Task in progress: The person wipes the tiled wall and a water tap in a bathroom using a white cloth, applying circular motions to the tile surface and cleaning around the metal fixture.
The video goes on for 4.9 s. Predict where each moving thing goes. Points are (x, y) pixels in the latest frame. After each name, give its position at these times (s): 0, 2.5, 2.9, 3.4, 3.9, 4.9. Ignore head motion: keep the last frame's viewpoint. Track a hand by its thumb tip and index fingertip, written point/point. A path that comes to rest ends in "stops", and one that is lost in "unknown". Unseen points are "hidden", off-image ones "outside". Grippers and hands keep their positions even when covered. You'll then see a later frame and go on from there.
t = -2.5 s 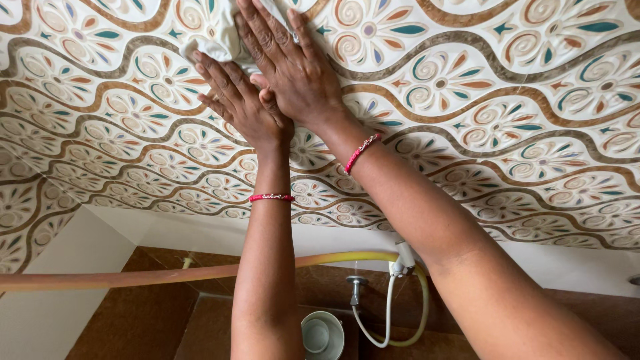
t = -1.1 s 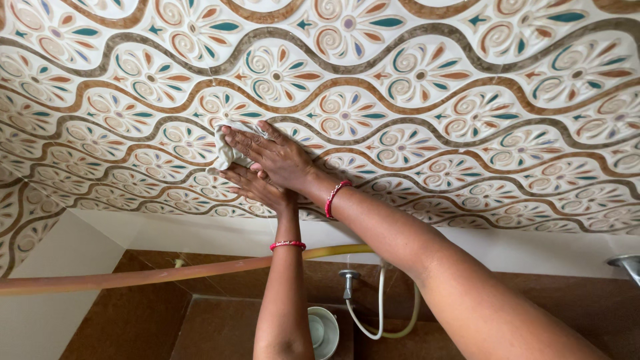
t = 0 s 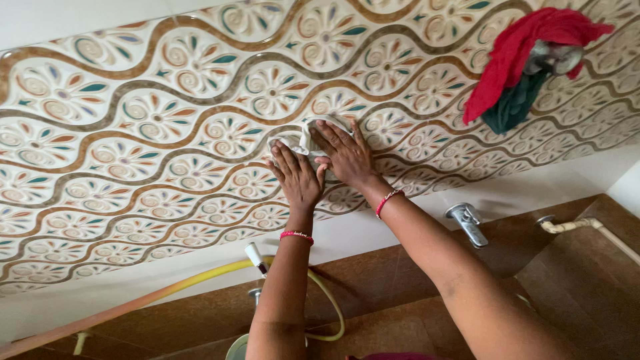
white cloth: (306, 139) outside outside (402, 7) outside outside
left hand: (324, 163)/(295, 151) (384, 30)/outside (393, 38)/outside (392, 54)/(393, 25) (381, 46)/(386, 7) (403, 61)/(381, 10)

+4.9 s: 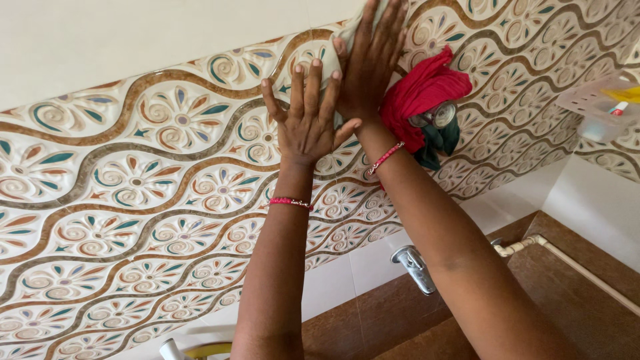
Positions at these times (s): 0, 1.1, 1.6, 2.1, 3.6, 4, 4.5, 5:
white cloth: (345, 48) (324, 125) (328, 155) (329, 153) (297, 128) (279, 46) (291, 80) (297, 113)
left hand: (362, 116)/(335, 70) (308, 106)/(304, 92) (314, 154)/(311, 147) (398, 129)/(374, 100) (270, 121)/(263, 120) (272, 71)/(250, 34) (299, 104)/(258, 68) (304, 138)/(272, 111)
right hand: (336, 40)/(378, 1) (331, 93)/(347, 49) (328, 130)/(348, 94) (328, 133)/(345, 98) (302, 108)/(322, 66) (288, 67)/(310, 7) (298, 107)/(321, 35) (304, 141)/(330, 84)

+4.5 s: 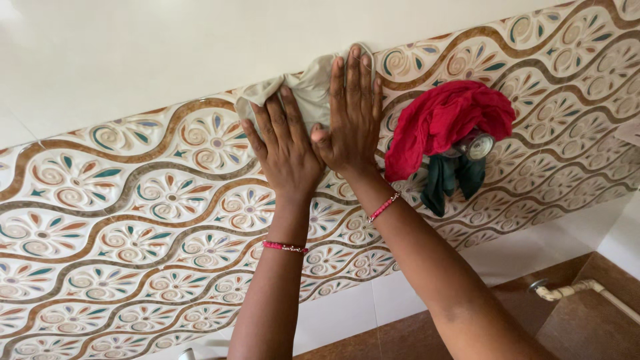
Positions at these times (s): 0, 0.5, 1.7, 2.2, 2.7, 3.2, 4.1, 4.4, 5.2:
white cloth: (311, 100) (317, 130) (315, 125) (301, 118) (198, 127) (93, 140) outside outside outside
left hand: (318, 123)/(281, 88) (323, 154)/(294, 127) (308, 139)/(291, 122) (297, 136)/(283, 103) (198, 147)/(167, 112) (89, 157)/(41, 118) outside outside (26, 217)/outside
right hand: (315, 128)/(342, 58) (321, 158)/(351, 103) (312, 131)/(339, 91) (291, 122)/(315, 57) (177, 146)/(186, 66) (54, 161)/(73, 76) outside outside outside

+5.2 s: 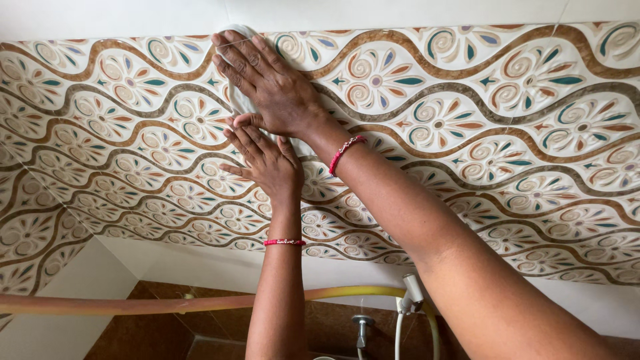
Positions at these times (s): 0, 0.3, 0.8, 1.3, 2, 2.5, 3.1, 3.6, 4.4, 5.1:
white cloth: (247, 98) (241, 123) (238, 154) (245, 176) (240, 109) (283, 79) (394, 62) (484, 44) (575, 45) (540, 120)
left hand: (280, 133)/(239, 121) (274, 153)/(235, 143) (272, 183)/(238, 173) (278, 198)/(243, 190) (259, 138)/(226, 120) (284, 97)/(252, 71) (401, 84)/(364, 49) (486, 65)/(454, 19) (563, 70)/(553, 10) (523, 140)/(521, 94)
right hand: (223, 121)/(216, 50) (223, 150)/(208, 86) (235, 183)/(216, 130) (242, 200)/(219, 153) (239, 116)/(219, 71) (283, 81)/(284, 31) (401, 67)/(427, 11) (489, 43)/outside (594, 47)/outside (549, 129)/(617, 93)

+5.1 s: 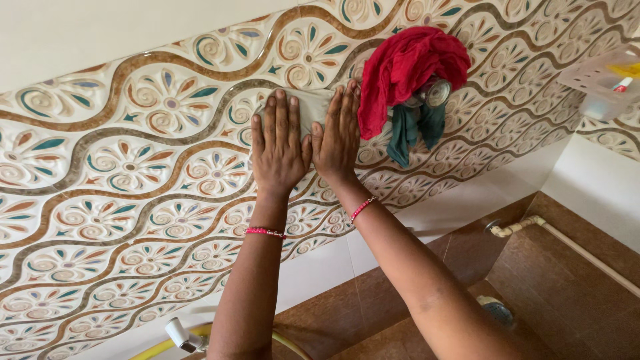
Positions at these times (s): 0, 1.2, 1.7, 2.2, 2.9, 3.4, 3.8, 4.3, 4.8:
white cloth: (309, 115) (301, 131) (278, 58) (277, 60) (265, 69) (284, 77) (295, 102) (301, 127) (303, 152)
left hand: (307, 133)/(289, 98) (298, 141)/(293, 107) (276, 85)/(250, 43) (281, 86)/(242, 46) (274, 94)/(244, 57) (284, 100)/(249, 65) (297, 121)/(263, 90) (302, 144)/(271, 114) (304, 165)/(277, 139)
right hand: (316, 121)/(343, 87) (294, 147)/(327, 98) (276, 87)/(298, 10) (289, 81)/(325, 7) (263, 102)/(268, 19) (286, 93)/(327, 37) (297, 120)/(335, 66) (303, 145)/(335, 97) (305, 168)/(333, 119)

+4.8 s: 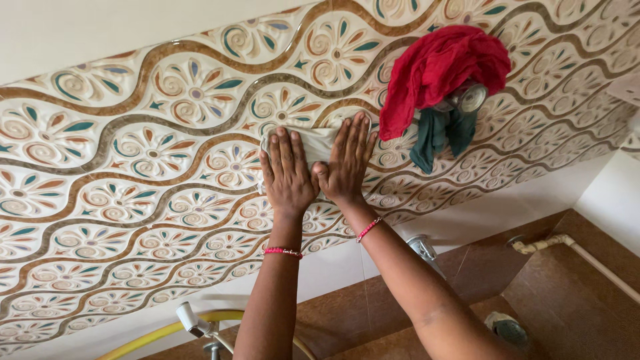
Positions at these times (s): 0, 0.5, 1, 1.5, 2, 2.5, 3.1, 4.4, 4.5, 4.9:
white cloth: (316, 148) (318, 156) (288, 84) (229, 77) (210, 61) (211, 89) (228, 134) (240, 168) (241, 171) (247, 186)
left hand: (316, 161)/(292, 133) (316, 165)/(301, 135) (288, 106)/(254, 60) (240, 100)/(186, 44) (224, 87)/(176, 15) (215, 103)/(171, 53) (228, 149)/(194, 114) (240, 184)/(218, 152) (242, 187)/(220, 156) (248, 200)/(231, 171)
right hand: (316, 164)/(349, 119) (311, 167)/(349, 126) (278, 100)/(319, 29) (222, 113)/(251, 22) (202, 106)/(239, 26) (210, 115)/(244, 51) (227, 156)/(260, 102) (236, 195)/(272, 148) (239, 198)/(274, 151) (247, 210)/(281, 165)

